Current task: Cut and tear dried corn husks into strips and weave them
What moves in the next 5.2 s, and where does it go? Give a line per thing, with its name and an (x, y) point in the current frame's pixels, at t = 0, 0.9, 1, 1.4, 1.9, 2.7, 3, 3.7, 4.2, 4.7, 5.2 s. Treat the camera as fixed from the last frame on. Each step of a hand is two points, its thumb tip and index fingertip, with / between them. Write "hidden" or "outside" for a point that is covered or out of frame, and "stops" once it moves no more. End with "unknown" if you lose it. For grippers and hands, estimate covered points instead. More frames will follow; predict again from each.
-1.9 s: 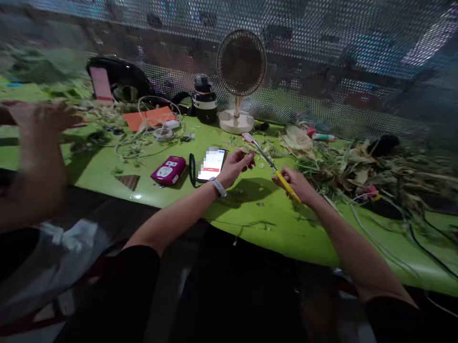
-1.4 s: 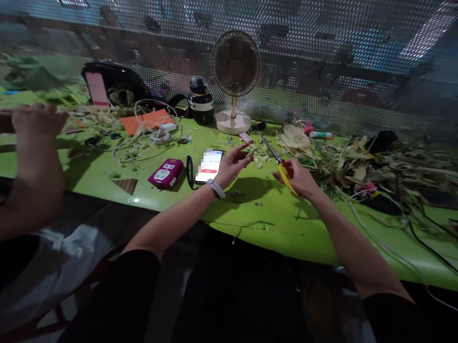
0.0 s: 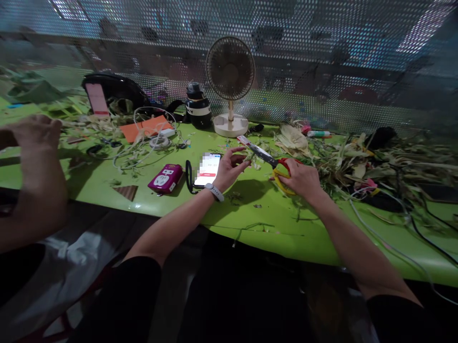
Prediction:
red and yellow scissors: (276, 165) (276, 175) (276, 174) (277, 174) (272, 174) (268, 179) (268, 179) (268, 175) stops
small woven husk strip: (248, 158) (241, 150) (241, 149) (242, 150) (240, 150) (239, 154) (240, 154) (242, 152) (243, 153) stops
left hand: (252, 163)/(245, 150) (245, 156)/(238, 145) (245, 156)/(237, 145) (246, 156)/(239, 146) (244, 155)/(237, 147) (245, 159)/(237, 151) (246, 158)/(238, 152) (245, 158)/(238, 152) (247, 159)/(239, 152) (247, 160)/(240, 153) (249, 162)/(241, 155)
right hand: (273, 174)/(284, 165) (282, 172)/(273, 187) (282, 170)/(275, 187) (284, 169)/(275, 185) (280, 168)/(269, 187) (276, 172)/(262, 190) (275, 173)/(264, 190) (278, 170)/(264, 188) stops

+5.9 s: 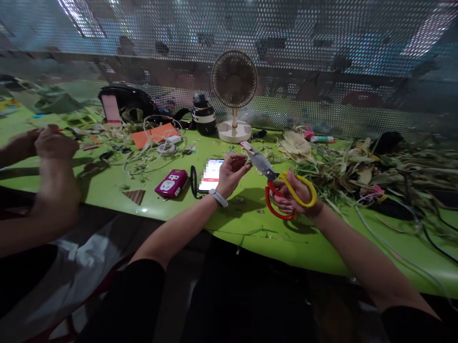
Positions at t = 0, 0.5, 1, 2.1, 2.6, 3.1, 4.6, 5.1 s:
red and yellow scissors: (273, 177) (272, 179) (273, 178) (276, 178) (280, 199) (280, 199) (276, 172) (272, 178)
small woven husk strip: (248, 161) (246, 161) (247, 161) (255, 169) (265, 176) (265, 186) (238, 152) (242, 156)
left hand: (251, 167)/(244, 160) (252, 167)/(244, 159) (252, 165)/(244, 158) (255, 165)/(252, 168) (264, 176)/(263, 174) (266, 181)/(264, 178) (241, 155)/(236, 152) (249, 161)/(243, 156)
right hand: (287, 170)/(270, 192) (285, 171)/(269, 193) (288, 170)/(270, 193) (273, 186)/(283, 184) (268, 181)/(266, 180) (270, 181)/(269, 185) (275, 180)/(283, 187) (275, 177)/(270, 192)

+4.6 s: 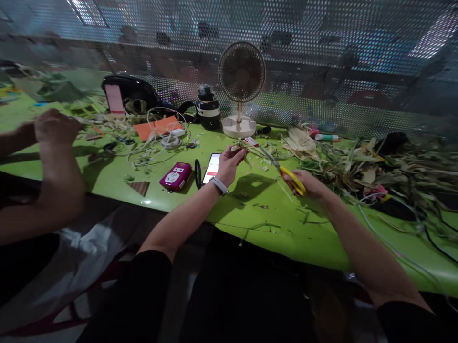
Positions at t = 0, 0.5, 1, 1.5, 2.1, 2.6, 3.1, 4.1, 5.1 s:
red and yellow scissors: (280, 169) (277, 174) (276, 175) (278, 173) (274, 183) (271, 184) (271, 182) (284, 166) (283, 172)
small woven husk strip: (243, 147) (247, 151) (250, 156) (248, 154) (243, 152) (246, 158) (246, 159) (253, 166) (271, 183)
left hand: (246, 150)/(241, 147) (254, 157)/(248, 152) (259, 162)/(252, 156) (256, 161)/(251, 154) (251, 158)/(245, 153) (256, 161)/(249, 157) (257, 162)/(249, 158) (257, 162)/(253, 159) (277, 189)/(272, 183)
right hand: (279, 177)/(286, 183) (281, 173)/(274, 188) (280, 173)/(273, 188) (277, 171)/(276, 186) (271, 189)/(272, 197) (268, 187)/(271, 197) (266, 189)/(272, 197) (278, 170)/(280, 179) (272, 172)/(275, 180)

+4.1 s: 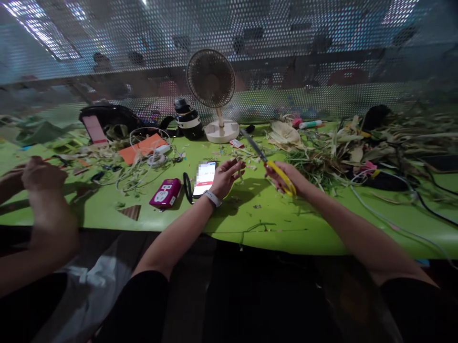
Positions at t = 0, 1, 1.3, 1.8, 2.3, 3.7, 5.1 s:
small woven husk strip: (240, 169) (259, 182) (263, 183) (263, 175) (262, 172) (258, 182) (259, 169)
left hand: (242, 164)/(239, 161) (265, 187)/(262, 182) (266, 189)/(261, 187) (259, 177)/(260, 179) (261, 181)/(259, 183) (260, 180)/(256, 173) (258, 175)/(259, 175)
right hand: (262, 168)/(268, 176) (258, 172)/(264, 178) (257, 171)/(266, 179) (264, 162)/(271, 170) (265, 159)/(267, 168) (261, 179)/(262, 182) (258, 161)/(263, 162)

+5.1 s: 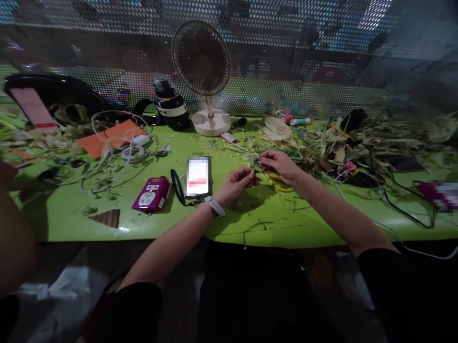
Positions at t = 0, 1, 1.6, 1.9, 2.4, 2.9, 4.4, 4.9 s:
small woven husk strip: (256, 168) (255, 177) (273, 168) (269, 171) (251, 175) (244, 166) hidden hidden
wide pale corn husk: hidden hidden hidden hidden hidden hidden (279, 108) (249, 157)
left hand: (257, 174)/(255, 173) (257, 180)/(254, 182) (251, 176)/(251, 170) (252, 170)/(255, 172) (252, 173)/(251, 173) (247, 168)/(247, 165) (251, 173)/(250, 173) (244, 162)/(246, 161)
right hand: (256, 160)/(260, 161) (258, 180)/(256, 177) (273, 166)/(272, 164) (268, 171)/(266, 168) (254, 184)/(255, 185) (245, 128)/(252, 136) (294, 108)/(291, 112) (266, 160)/(270, 161)

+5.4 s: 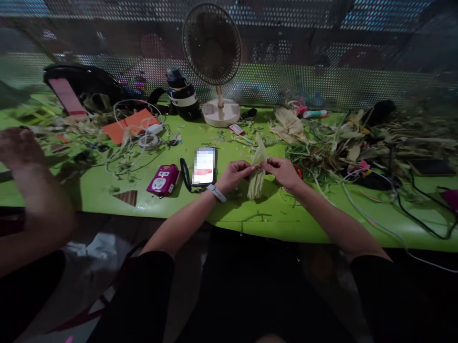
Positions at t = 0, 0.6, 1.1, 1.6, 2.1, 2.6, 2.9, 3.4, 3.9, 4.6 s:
wide pale corn husk: (258, 169) (258, 167) (247, 171) (264, 178) (257, 184) (258, 181) (266, 173) (260, 161) (263, 157) (266, 154)
left hand: (260, 168)/(252, 174) (253, 163)/(251, 164) (253, 158)/(250, 157) (267, 156)/(258, 156) (265, 159)/(256, 161) (260, 153)/(255, 152) (244, 139)/(248, 144) (266, 159)/(256, 164) (261, 153)/(254, 160) (253, 144)/(253, 157)
right hand: (257, 165)/(262, 170) (261, 161)/(269, 163) (267, 155)/(266, 158) (261, 167)/(258, 162) (257, 172)/(257, 169) (261, 165)/(263, 169) (266, 158)/(268, 163) (262, 162)/(267, 165) (269, 155)/(271, 162) (273, 152)/(275, 157)

